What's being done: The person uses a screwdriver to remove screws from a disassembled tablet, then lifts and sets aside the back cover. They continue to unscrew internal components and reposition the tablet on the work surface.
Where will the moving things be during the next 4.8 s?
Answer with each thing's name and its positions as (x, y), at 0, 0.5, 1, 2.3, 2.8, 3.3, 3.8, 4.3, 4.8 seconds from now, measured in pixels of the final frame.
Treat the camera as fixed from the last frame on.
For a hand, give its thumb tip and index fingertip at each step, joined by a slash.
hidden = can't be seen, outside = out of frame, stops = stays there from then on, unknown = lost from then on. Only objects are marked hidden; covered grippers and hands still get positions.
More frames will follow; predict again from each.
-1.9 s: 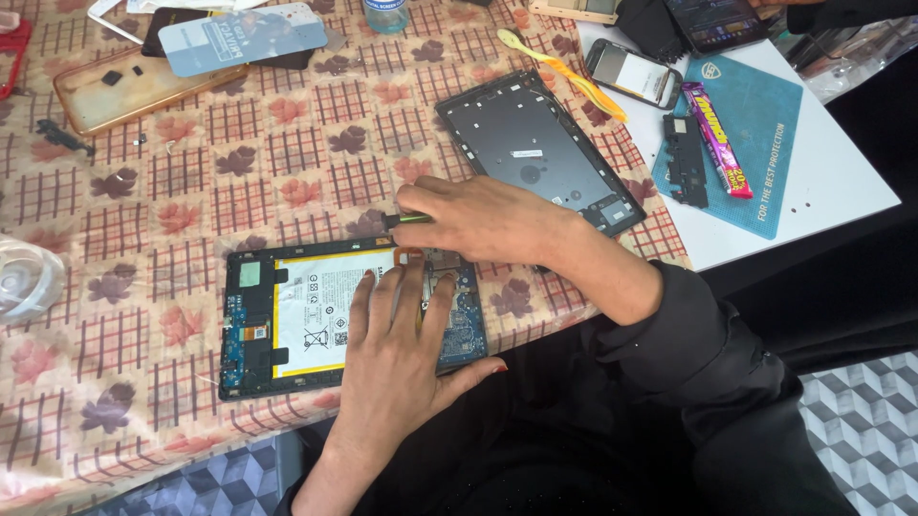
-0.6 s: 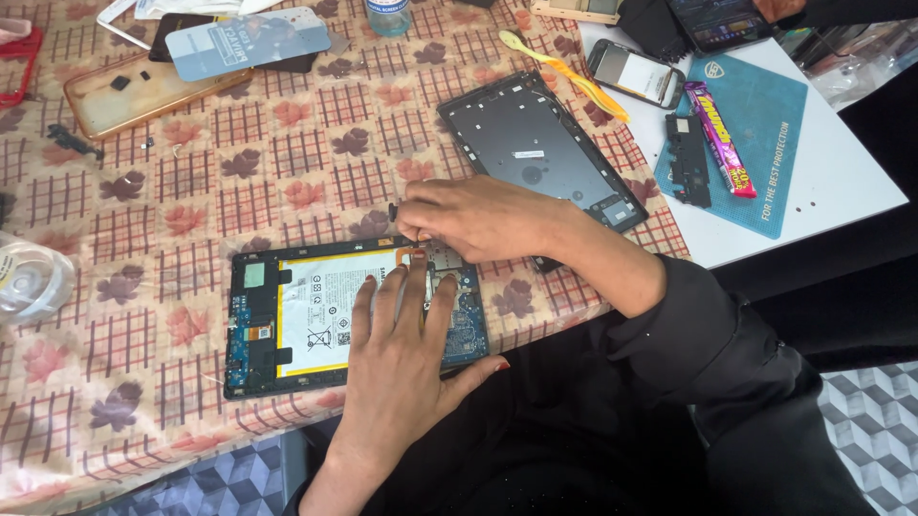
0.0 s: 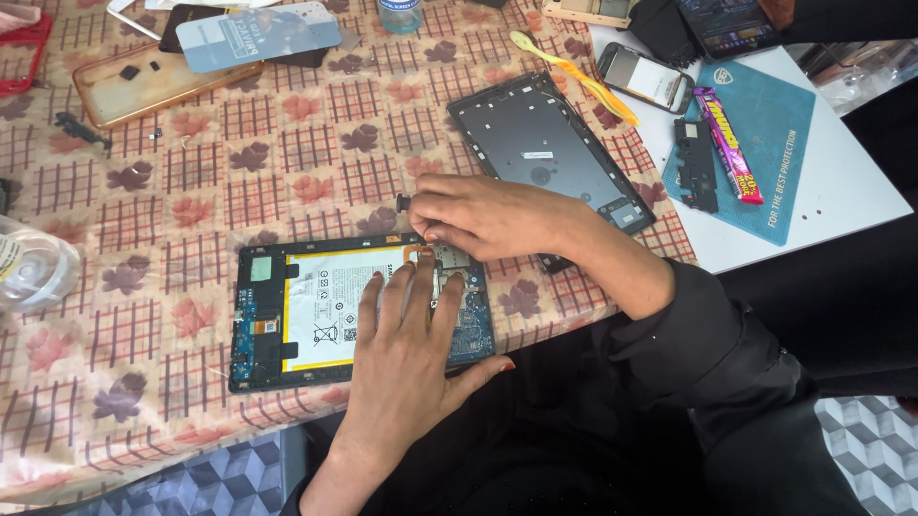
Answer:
left hand: (510, 364)/(451, 281) (499, 354)/(450, 282) (489, 350)/(446, 286) (473, 344)/(442, 284) (474, 343)/(441, 285) (480, 351)/(439, 283) (476, 365)/(440, 280) stops
right hand: (428, 238)/(428, 230) (457, 233)/(423, 229) (444, 237)/(435, 223) (431, 241)/(422, 231) (458, 246)/(424, 228) (454, 235)/(422, 229) (453, 235)/(413, 223) (453, 230)/(421, 225) (442, 240)/(422, 227)

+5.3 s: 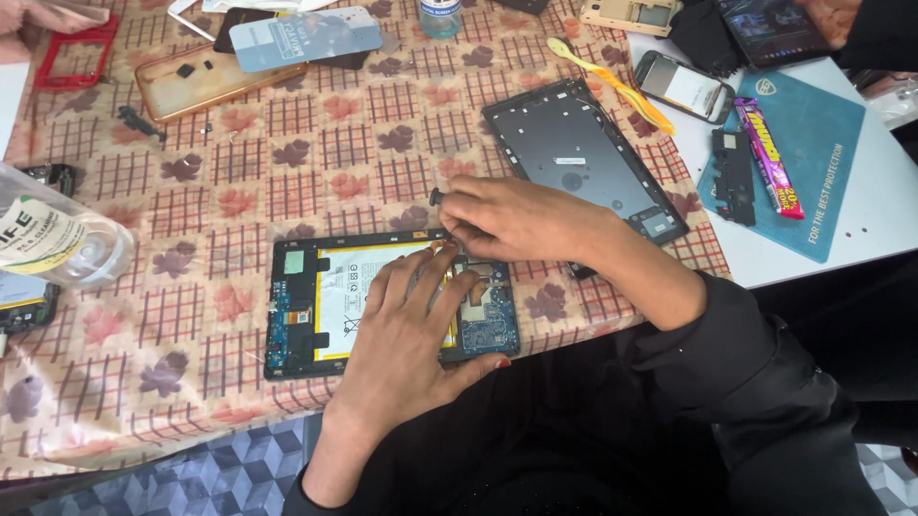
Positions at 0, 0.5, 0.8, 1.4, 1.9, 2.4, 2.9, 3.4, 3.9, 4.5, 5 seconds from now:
green and black screwdriver: (439, 198) (441, 202) (435, 196) (468, 160) (468, 167) (467, 170) (456, 188) (460, 173) (464, 164) (545, 73) (552, 62)
left hand: (503, 360)/(469, 280) (504, 362)/(470, 280) (505, 360)/(469, 278) (511, 355)/(467, 261) stops
right hand: (462, 241)/(457, 224) (459, 238)/(454, 226) (475, 236)/(457, 223) (462, 177)/(469, 101) (461, 182)/(482, 120) (458, 188)/(481, 128) (458, 213)/(458, 150) (463, 197)/(470, 132) (463, 185)/(472, 116) (538, 90)/(576, 10) (532, 88)/(531, 84)

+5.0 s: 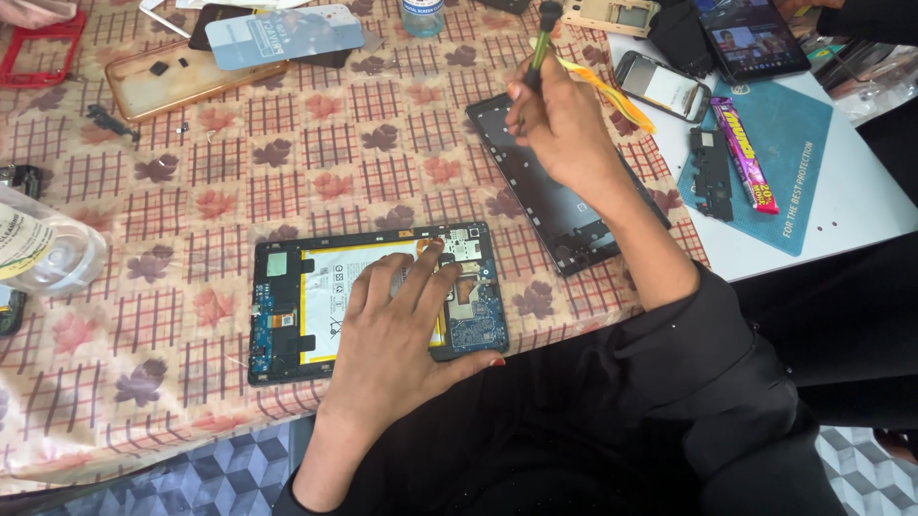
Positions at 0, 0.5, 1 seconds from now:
green and black screwdriver: (536, 63) (483, 113) (455, 144)
left hand: (500, 360)/(450, 266) (497, 350)/(431, 243) (492, 334)/(446, 266)
right hand: (517, 88)/(515, 85) (469, 149)/(453, 155) (442, 181)/(426, 172)

